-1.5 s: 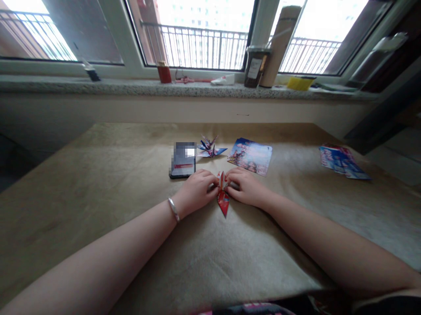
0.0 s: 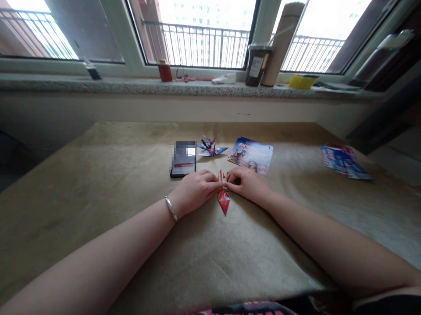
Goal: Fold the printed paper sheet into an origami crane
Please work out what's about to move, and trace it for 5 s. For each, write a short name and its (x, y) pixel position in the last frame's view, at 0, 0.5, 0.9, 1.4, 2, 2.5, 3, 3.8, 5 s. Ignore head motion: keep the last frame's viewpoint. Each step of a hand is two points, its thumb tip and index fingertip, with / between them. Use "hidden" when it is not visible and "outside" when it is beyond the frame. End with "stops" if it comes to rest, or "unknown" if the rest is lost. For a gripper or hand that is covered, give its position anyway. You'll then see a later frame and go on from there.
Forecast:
left hand: (219, 189)/(224, 187) (217, 188)/(224, 187) (217, 190)/(222, 187) (209, 191)/(221, 191) (206, 192)/(222, 191) (216, 192)/(223, 190) (219, 192)/(223, 193) (219, 194)/(220, 188) (222, 201)/(225, 199)
right hand: (226, 184)/(231, 187) (226, 184)/(228, 186) (225, 185)/(227, 188) (230, 190)/(226, 190) (232, 188)/(227, 190) (229, 189)/(228, 189) (227, 192)/(226, 191) (226, 193)/(225, 190) (233, 195)/(228, 197)

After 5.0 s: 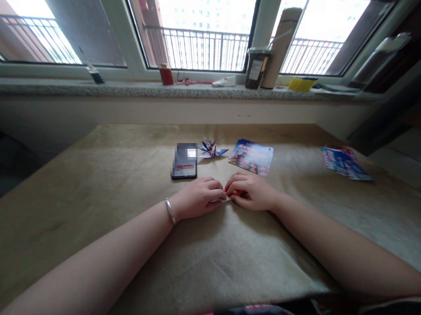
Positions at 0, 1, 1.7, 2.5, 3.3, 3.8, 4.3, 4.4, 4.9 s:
red patterned origami paper: (228, 197) (225, 195) (224, 195) (225, 190) (223, 185) (224, 184) stops
left hand: (223, 203)/(226, 201) (219, 193)/(224, 194) (218, 193)/(221, 194) (221, 198)/(221, 194) (222, 190)/(218, 191) (219, 187)/(219, 190) (220, 187)/(217, 189) stops
right hand: (234, 197)/(229, 199) (232, 190)/(226, 191) (228, 194)/(228, 193) (230, 191)/(228, 194) (229, 191)/(227, 193) (227, 188)/(228, 192) (228, 186)/(230, 190) stops

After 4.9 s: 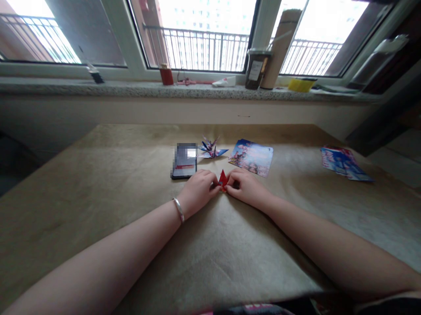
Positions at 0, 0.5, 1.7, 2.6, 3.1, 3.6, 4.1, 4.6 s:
left hand: (219, 187)/(215, 187) (222, 189)/(221, 188) (218, 192)/(220, 193) (217, 194)/(222, 194) (214, 195)/(224, 195) (217, 194)/(226, 193) (218, 192)/(224, 191) (218, 192)/(218, 193)
right hand: (227, 187)/(231, 190) (227, 186)/(227, 182) (226, 189)/(224, 190) (227, 193)/(225, 195) (229, 194)/(226, 194) (232, 188)/(227, 190) (226, 196)/(227, 192) (227, 192)/(230, 193)

